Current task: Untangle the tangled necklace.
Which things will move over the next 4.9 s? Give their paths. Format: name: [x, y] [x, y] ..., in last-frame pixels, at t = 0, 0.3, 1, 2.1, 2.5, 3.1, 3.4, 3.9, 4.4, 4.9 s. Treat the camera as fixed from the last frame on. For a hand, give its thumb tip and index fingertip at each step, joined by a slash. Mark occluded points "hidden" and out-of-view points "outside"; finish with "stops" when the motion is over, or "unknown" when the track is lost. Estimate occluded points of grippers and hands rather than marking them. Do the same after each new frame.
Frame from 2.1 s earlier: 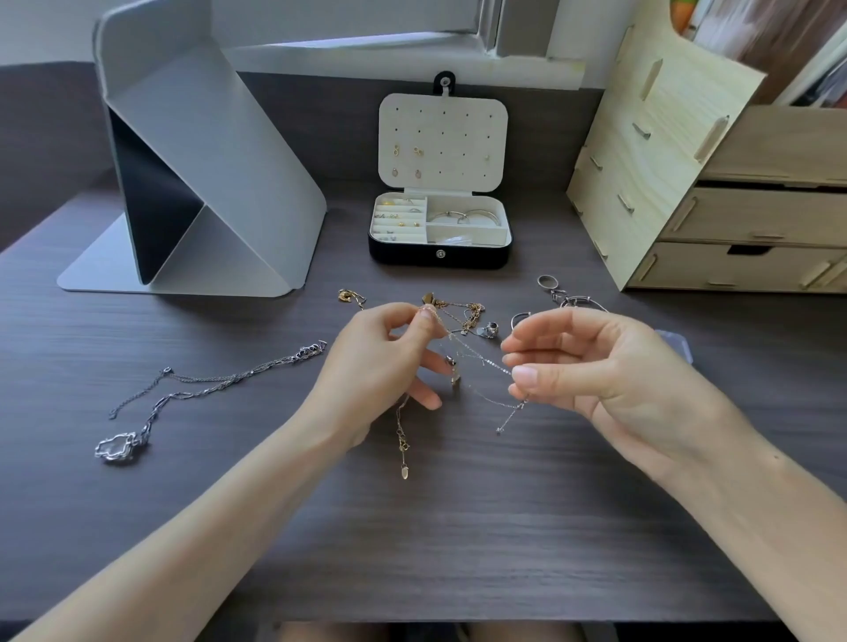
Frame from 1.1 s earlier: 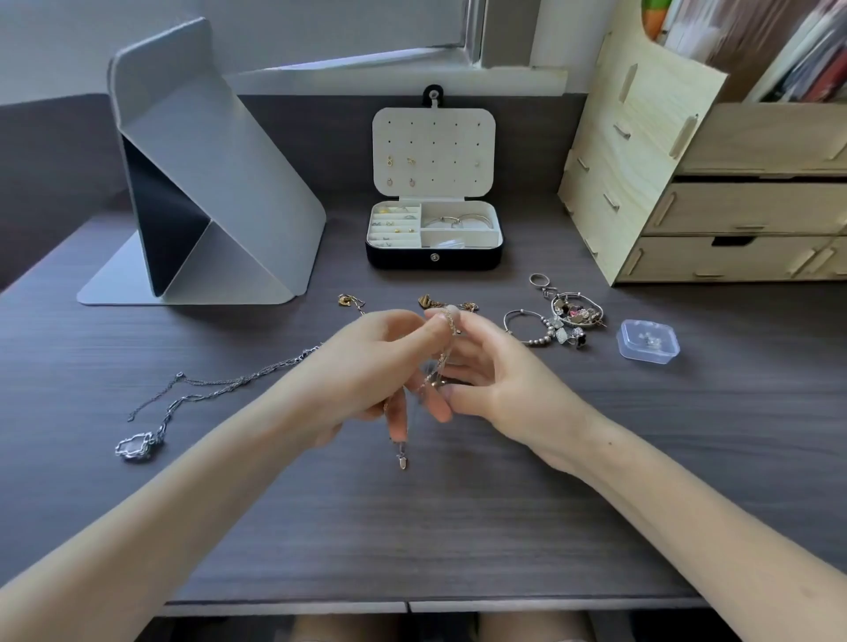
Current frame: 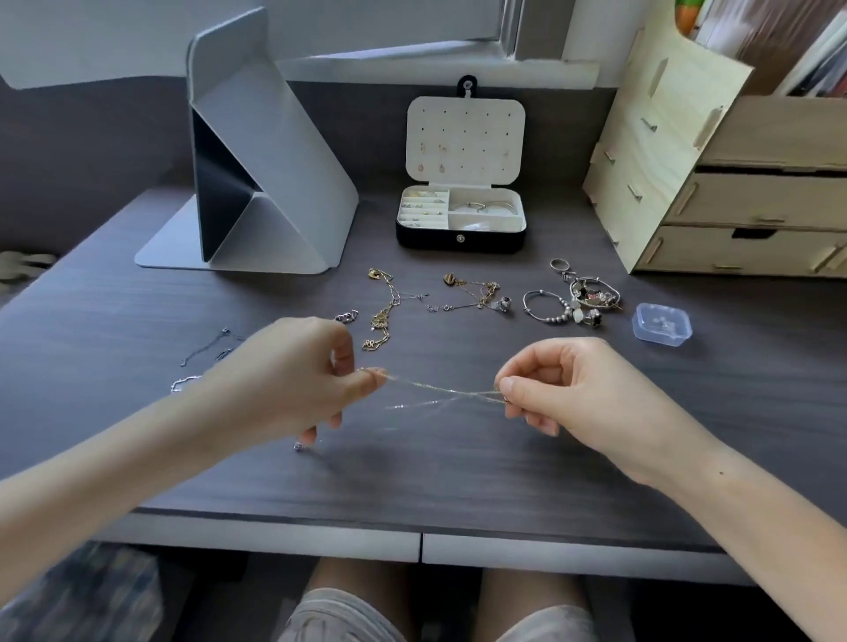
gold necklace with butterfly pendant: [417, 387] [426, 417] [447, 414] [475, 394] [504, 393] [501, 395] [442, 406] [438, 403] [479, 387] [506, 375]
thin silver necklace with small charm: [437, 400] [444, 436] [451, 440] [463, 418] [512, 395] [514, 394] [455, 421] [457, 416] [468, 406] [465, 411]
left hand: [390, 367]/[342, 380] [386, 406]/[373, 386] [533, 398]/[521, 393] [488, 378]/[506, 368] [493, 393]/[502, 391] [488, 395]/[513, 387] [524, 359]/[516, 363] [504, 346]/[506, 352] [504, 349]/[507, 351] [500, 364]/[512, 367]
right hand: [498, 383]/[495, 394] [521, 400]/[519, 408] [523, 379]/[518, 384] [526, 363]/[536, 378] [529, 365]/[547, 387] [521, 353]/[535, 367] [511, 339]/[528, 361] [510, 333]/[544, 360] [518, 351]/[525, 353] [525, 380]/[521, 384]

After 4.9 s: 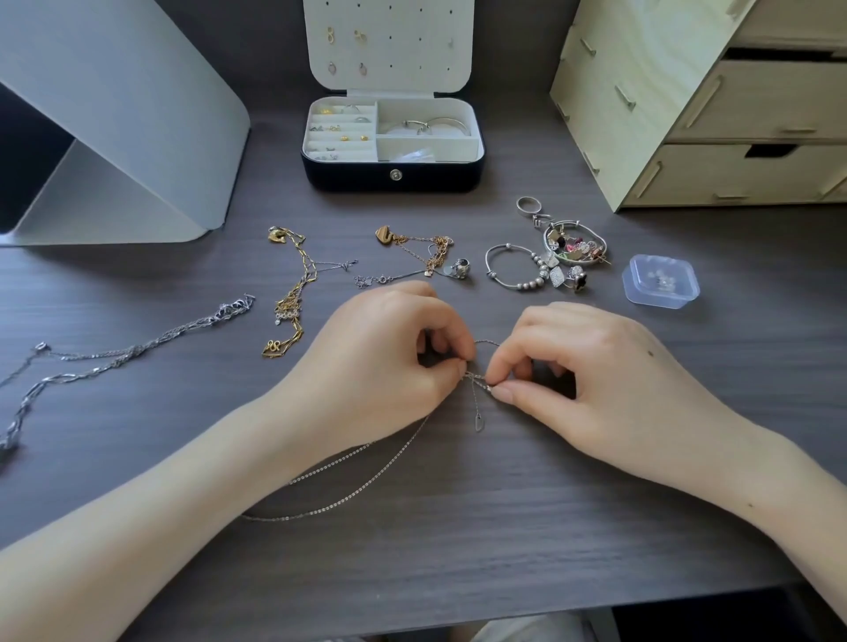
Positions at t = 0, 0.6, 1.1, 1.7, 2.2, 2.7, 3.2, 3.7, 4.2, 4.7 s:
gold necklace with butterfly pendant: [470, 377] [421, 396] [463, 384] [464, 390] [461, 392] [468, 401] [468, 404] [465, 404] [466, 412] [462, 416]
thin silver necklace with small charm: [417, 434] [473, 393] [481, 381] [484, 389] [478, 388] [486, 388] [486, 395] [486, 402] stops
left hand: [460, 363]/[477, 362] [451, 377]/[494, 389] [457, 409]/[500, 385] [454, 417]/[504, 404] [458, 427]/[486, 404] [453, 439]/[474, 417] [462, 435]/[472, 435] [468, 458]/[480, 458] [445, 428]/[431, 417] [420, 432]/[410, 431]
right hand: [496, 386]/[490, 387] [495, 358]/[498, 359] [519, 360]/[522, 370] [523, 405]/[522, 415] [506, 392]/[505, 388] [517, 361]/[508, 366] [524, 378]/[493, 371] [517, 365]/[514, 371] [544, 370]/[534, 379] [553, 349]/[547, 348]

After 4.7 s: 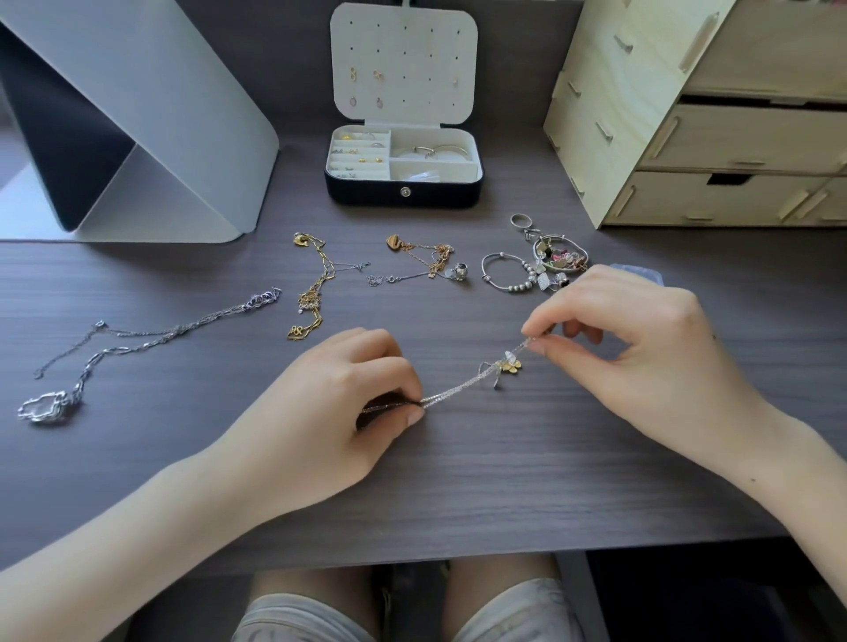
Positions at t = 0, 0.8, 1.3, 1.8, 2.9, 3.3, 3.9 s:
gold necklace with butterfly pendant: [457, 389] [460, 376] [426, 360] [375, 406] [415, 381] [385, 384] [384, 366]
thin silver necklace with small charm: [474, 380] [504, 334] [508, 295] [491, 383] [422, 380] [499, 400] [526, 406]
left hand: [421, 401]/[412, 404] [403, 398]/[393, 404] [376, 375]/[364, 389] [329, 409]/[324, 405] [415, 378]/[416, 383] [392, 354]/[390, 366] [399, 325]/[391, 322]
right hand: [534, 333]/[529, 332] [594, 209]/[611, 198] [627, 157]/[651, 144] [557, 324]/[568, 317] [413, 366]/[420, 371] [444, 344]/[452, 361] [451, 360]/[432, 363]

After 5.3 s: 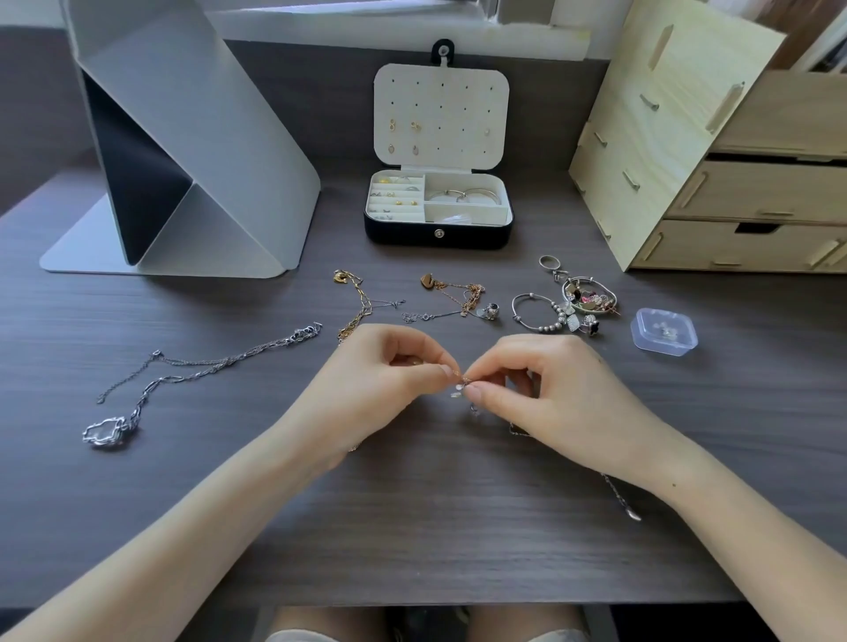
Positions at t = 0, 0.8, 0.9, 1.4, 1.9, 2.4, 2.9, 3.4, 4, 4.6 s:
gold necklace with butterfly pendant: [455, 390] [455, 386] [457, 386] [477, 373] [473, 371] [472, 360] [457, 356] [360, 378] [193, 283] [216, 309]
thin silver necklace with small charm: [562, 450] [555, 444] [554, 444] [568, 448] [575, 457] [597, 453] [596, 448] [555, 458] hidden hidden
left hand: [461, 369]/[466, 380] [452, 362]/[463, 377] [451, 359]/[465, 376] [488, 346]/[492, 350] [486, 343]/[489, 351] [472, 341]/[480, 357] [473, 326]/[481, 339] [416, 302]/[424, 313] [79, 273]/[75, 288] [104, 276]/[107, 280]
right hand: [456, 388]/[454, 390] [485, 374]/[497, 395] [484, 365]/[493, 385] [468, 360]/[464, 377] [469, 367]/[479, 385] [506, 318]/[509, 337] [521, 302]/[522, 322] [403, 321]/[392, 325] [290, 267]/[303, 279] [300, 279]/[324, 288]

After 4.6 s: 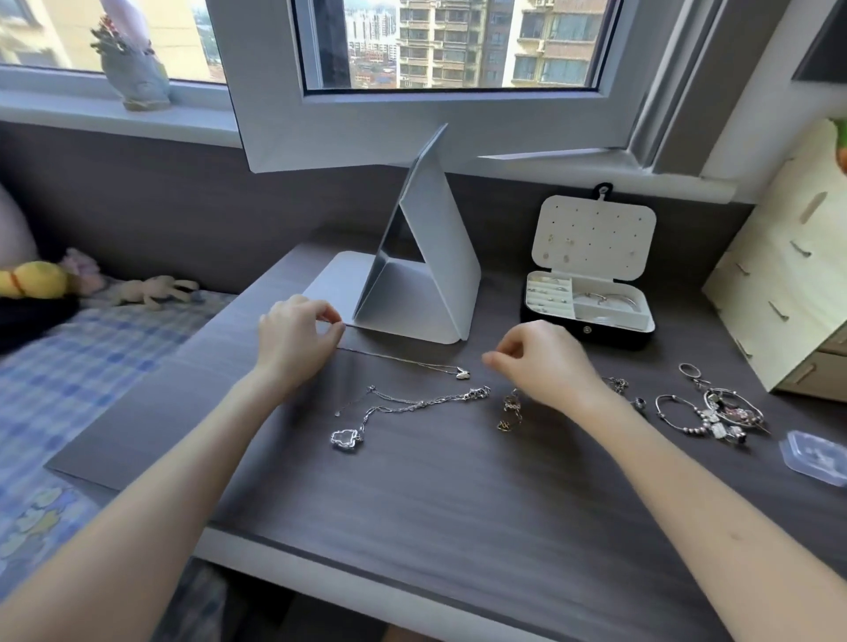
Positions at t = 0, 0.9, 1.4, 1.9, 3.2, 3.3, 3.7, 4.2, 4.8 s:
gold necklace with butterfly pendant: [401, 360] [377, 354] stops
thin silver necklace with small charm: hidden [710, 538] [605, 384] [371, 356] [361, 369] stops
silver chain necklace with large pendant: [404, 406] [404, 406] [404, 406] [404, 406] [404, 406] [404, 406] [431, 407] [507, 452] [605, 487]
left hand: [337, 324]/[337, 326] [647, 432]/[636, 433] [529, 257]/[532, 276] [266, 324]/[270, 331] [374, 394]/[346, 400] [380, 387]/[354, 388] [438, 447]/[435, 442] [593, 486]/[609, 500] [544, 476]/[545, 474]
right hand: [481, 350]/[496, 359] [686, 462]/[692, 468] [612, 442]/[617, 472] [455, 367]/[443, 372] [526, 410]/[524, 412] [527, 424]/[526, 425] [475, 440]/[463, 428] [590, 453]/[578, 456] [621, 484]/[628, 487]

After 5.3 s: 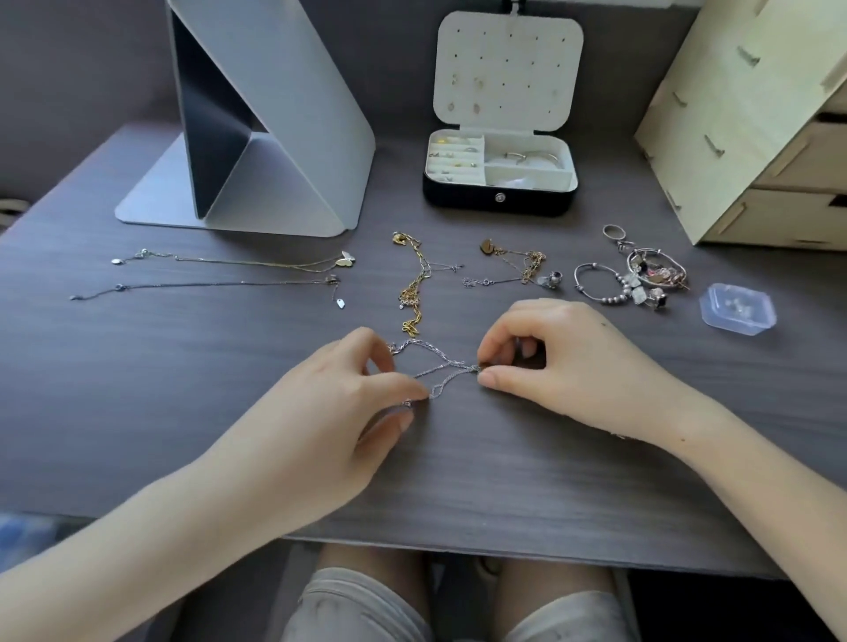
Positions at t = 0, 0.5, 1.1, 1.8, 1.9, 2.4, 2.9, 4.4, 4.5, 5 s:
silver chain necklace with large pendant: [470, 369] [487, 383] [475, 401] [475, 407] [474, 406] [475, 405] [463, 403] [462, 392] stops
left hand: [410, 412]/[424, 410] [406, 366]/[405, 359] [430, 403]/[449, 424] [383, 396]/[445, 404] [379, 401]/[444, 405] [386, 400]/[434, 412] [380, 367]/[380, 378] [358, 357]/[353, 351] [359, 357]/[347, 351] [363, 347]/[354, 346]
right hand: [474, 374]/[480, 365] [505, 390]/[515, 383] [456, 370]/[456, 372] [447, 378]/[453, 380] [439, 382]/[452, 381] [454, 366]/[449, 377] [437, 354]/[437, 364] [385, 315]/[383, 317] [391, 309]/[392, 310] [408, 295]/[408, 295]

